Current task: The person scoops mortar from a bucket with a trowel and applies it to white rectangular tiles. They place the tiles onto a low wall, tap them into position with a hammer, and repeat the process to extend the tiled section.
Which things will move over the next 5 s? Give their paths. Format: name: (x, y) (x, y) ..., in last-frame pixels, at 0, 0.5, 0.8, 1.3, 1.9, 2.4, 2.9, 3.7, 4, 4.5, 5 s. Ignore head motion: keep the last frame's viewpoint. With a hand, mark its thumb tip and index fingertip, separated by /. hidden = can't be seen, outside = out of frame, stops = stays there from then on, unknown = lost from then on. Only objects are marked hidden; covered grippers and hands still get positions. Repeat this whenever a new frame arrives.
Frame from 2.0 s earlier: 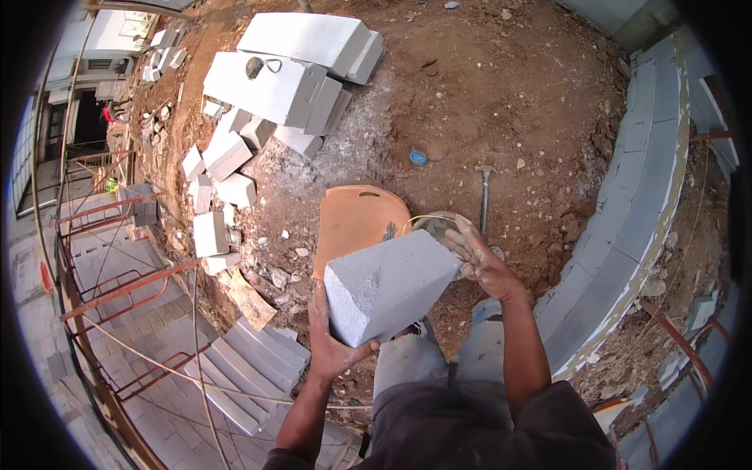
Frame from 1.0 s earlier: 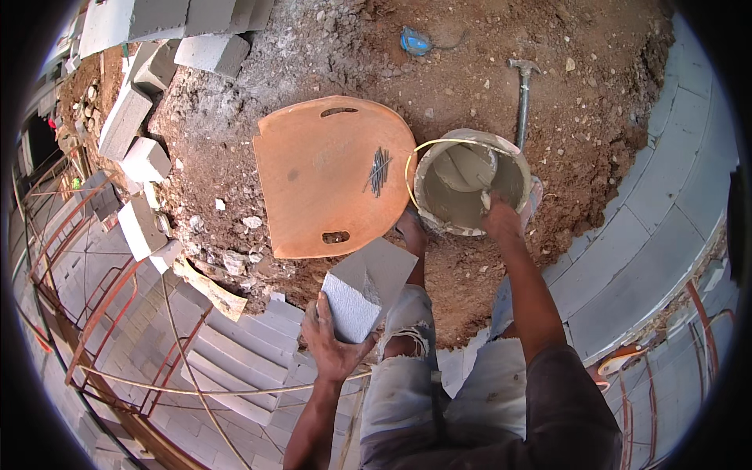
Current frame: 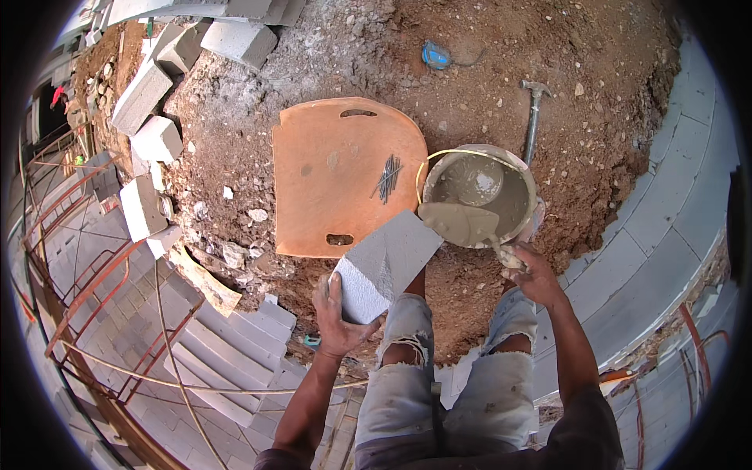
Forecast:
white cut concrete block: (385, 266) (416, 249) (423, 263) (423, 260) (406, 263) (431, 265) (429, 257) (469, 306) hidden hidden hidden
mortar trowel with wooden handle: (472, 229) (475, 277) (486, 239) (489, 196) (479, 217) (481, 263) (493, 254) (540, 224) hidden hidden hidden
left hand: (378, 317)/(332, 274) (414, 305)/(364, 257) (430, 312)/(381, 264) (430, 310)/(383, 267) (410, 312)/(372, 270) (435, 300)/(409, 254) (432, 301)/(403, 257) (479, 411)/(382, 311) unknown
right hand: (511, 274)/(510, 246) (512, 319)/(515, 298) (507, 291)/(507, 269) (513, 238)/(513, 227) (509, 263)/(509, 237) (511, 327)/(513, 301) (520, 317)/(523, 296) (516, 301)/(516, 241) unknown

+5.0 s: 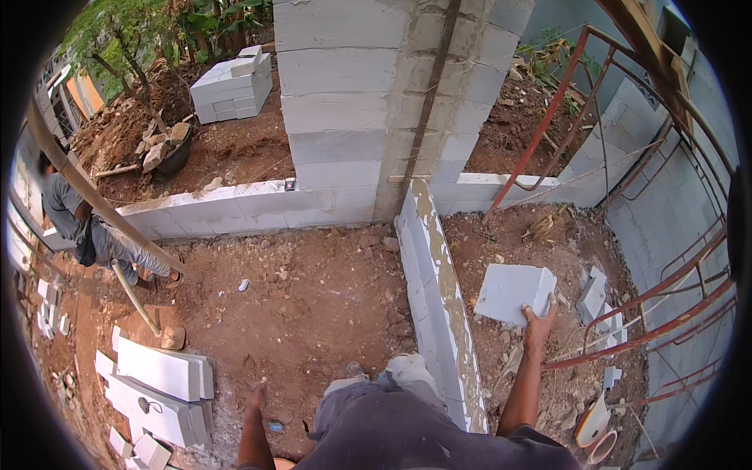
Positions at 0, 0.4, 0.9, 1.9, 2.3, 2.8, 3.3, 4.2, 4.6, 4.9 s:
white cut concrete block: (515, 295) (485, 229) (441, 174) (430, 176) (432, 178) (432, 179) (468, 175) (261, 252) (254, 399) (315, 444)
left hand: (261, 384)/(254, 386) (272, 319)/(270, 320) (302, 324)/(296, 329) (337, 271)/(328, 277) (335, 274)/(331, 280) (317, 274)/(312, 279) (329, 230)/(324, 239) (268, 261)/(247, 289) (272, 385)/(270, 427) (323, 429)/(335, 464)
right hand: (525, 310)/(550, 295) (489, 234)/(509, 223) (438, 180)/(453, 168) (428, 179)/(440, 167) (431, 180)/(444, 166) (434, 182)/(446, 168) (479, 172)/(492, 167) (289, 217)/(277, 227) (255, 278)/(257, 281) (251, 297)/(252, 296)

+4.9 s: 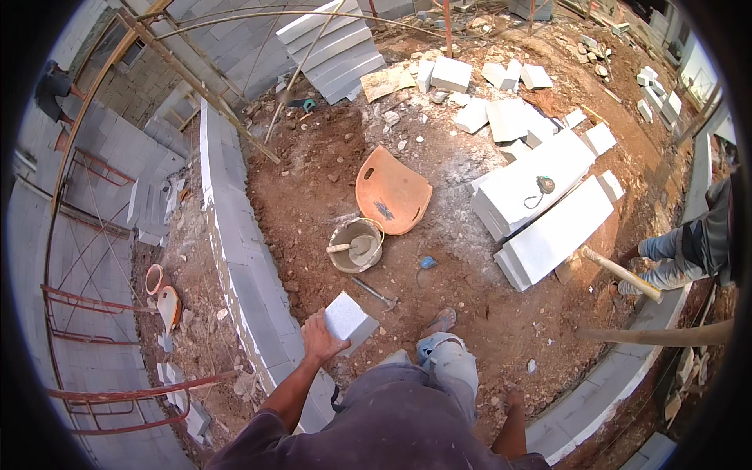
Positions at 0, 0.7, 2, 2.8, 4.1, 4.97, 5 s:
white cut concrete block: (349, 322) (280, 296) (283, 285) (421, 344) (436, 412) (425, 416) (428, 416)
mortar trowel with wooden handle: (353, 246) (353, 246) (350, 247) (417, 383) outside (443, 455) (445, 448)
left hand: (348, 345)/(321, 312) (283, 311)/(256, 291) (275, 304)/(264, 273) (393, 340)/(429, 318) (405, 398)/(453, 400) (402, 401)/(451, 404) (403, 403)/(452, 408)
right hand: (508, 386)/(507, 385) (407, 290)/(406, 290) (348, 285)/(357, 282) (402, 404)/(417, 404) outside (399, 456)/(414, 458) (399, 449)/(413, 452)

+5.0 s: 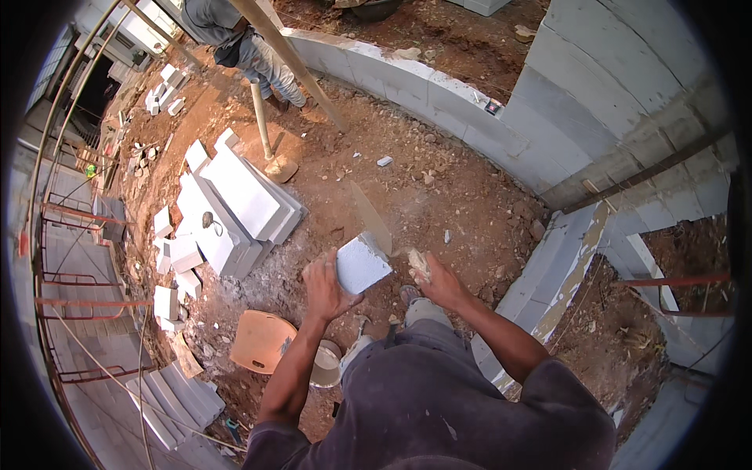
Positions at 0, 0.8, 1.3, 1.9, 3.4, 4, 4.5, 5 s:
white cut concrete block: (362, 264) (352, 257) (354, 270) (351, 269) (295, 444) (291, 368) (438, 287) (459, 237)
mortar trowel with wooden handle: (380, 233) (449, 213) (376, 251) (376, 258) (305, 371) hidden hidden hidden
left hand: (360, 294)/(334, 249) (354, 287)/(325, 246) (353, 300)/(325, 257) (353, 297)/(323, 255) (309, 457)/(291, 467) (273, 410)/(269, 372) (410, 329)/(380, 258) (428, 262)/(409, 201)
right hand: (415, 275)/(427, 254) (427, 278)/(434, 256) (422, 286)/(430, 265) (414, 284)/(422, 262) (320, 374)/(321, 365) (338, 393)/(333, 325) (494, 267)/(491, 257) (534, 212)/(530, 201)

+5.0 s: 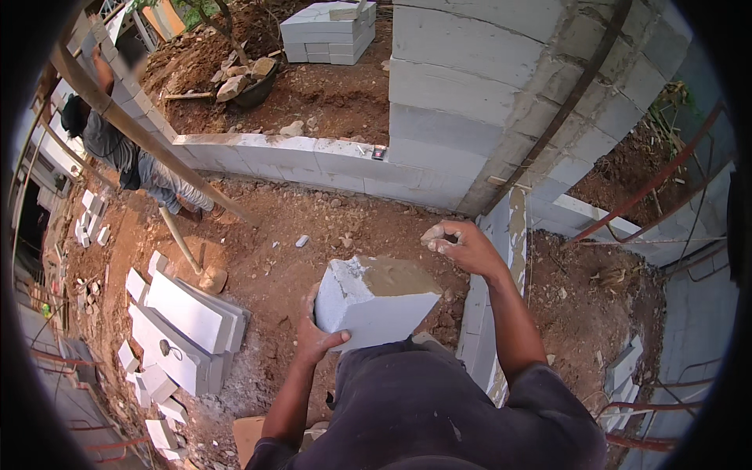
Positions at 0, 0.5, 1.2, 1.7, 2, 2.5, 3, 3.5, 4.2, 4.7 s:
white cut concrete block: (374, 301) (403, 251) (578, 200) (539, 192) (535, 187) (533, 187) (534, 187) (535, 188) (536, 187) (539, 181)
left hand: (352, 334)/(320, 286) (350, 263)/(367, 245) (347, 261)/(341, 266) (368, 331)/(358, 334) (387, 307)/(371, 312) (385, 331)/(371, 334) (409, 273)/(395, 274) (500, 197)/(488, 197) (532, 197)/(511, 202) (535, 192)/(518, 193)
right hand: (431, 250)/(425, 241) (431, 294)/(464, 246) (579, 205)/(602, 189) (537, 191)/(555, 181) (530, 187)/(547, 176) (528, 188)/(546, 178) (526, 188)/(545, 181) (533, 190)/(545, 185) (557, 201)/(548, 203) (556, 213)/(547, 212)

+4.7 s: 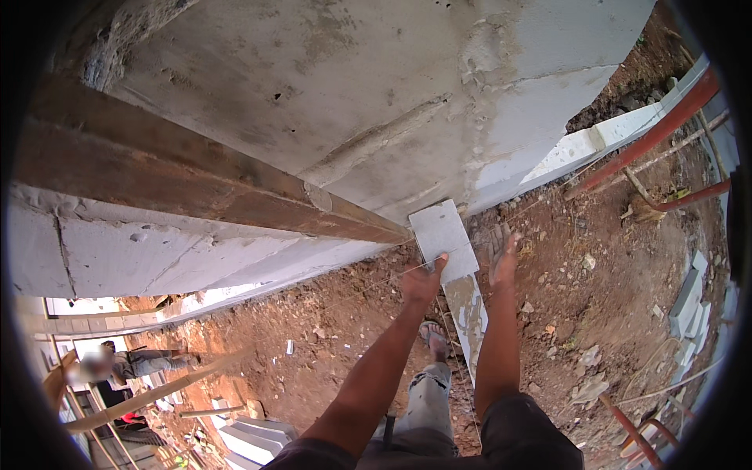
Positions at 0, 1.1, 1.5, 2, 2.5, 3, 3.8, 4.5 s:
left hand: (448, 255)/(427, 254) (444, 262)/(429, 259) (441, 259)/(427, 254) (442, 259)/(412, 258) (342, 421)/(337, 425) (377, 465)/(388, 451) outside outside
right hand: (515, 234)/(503, 224) (499, 263)/(478, 244) (482, 254)/(461, 239) (494, 267)/(487, 260) (482, 382)/(482, 364) (343, 437)/(346, 426) (287, 469)/(297, 461) (385, 467)/(391, 464)

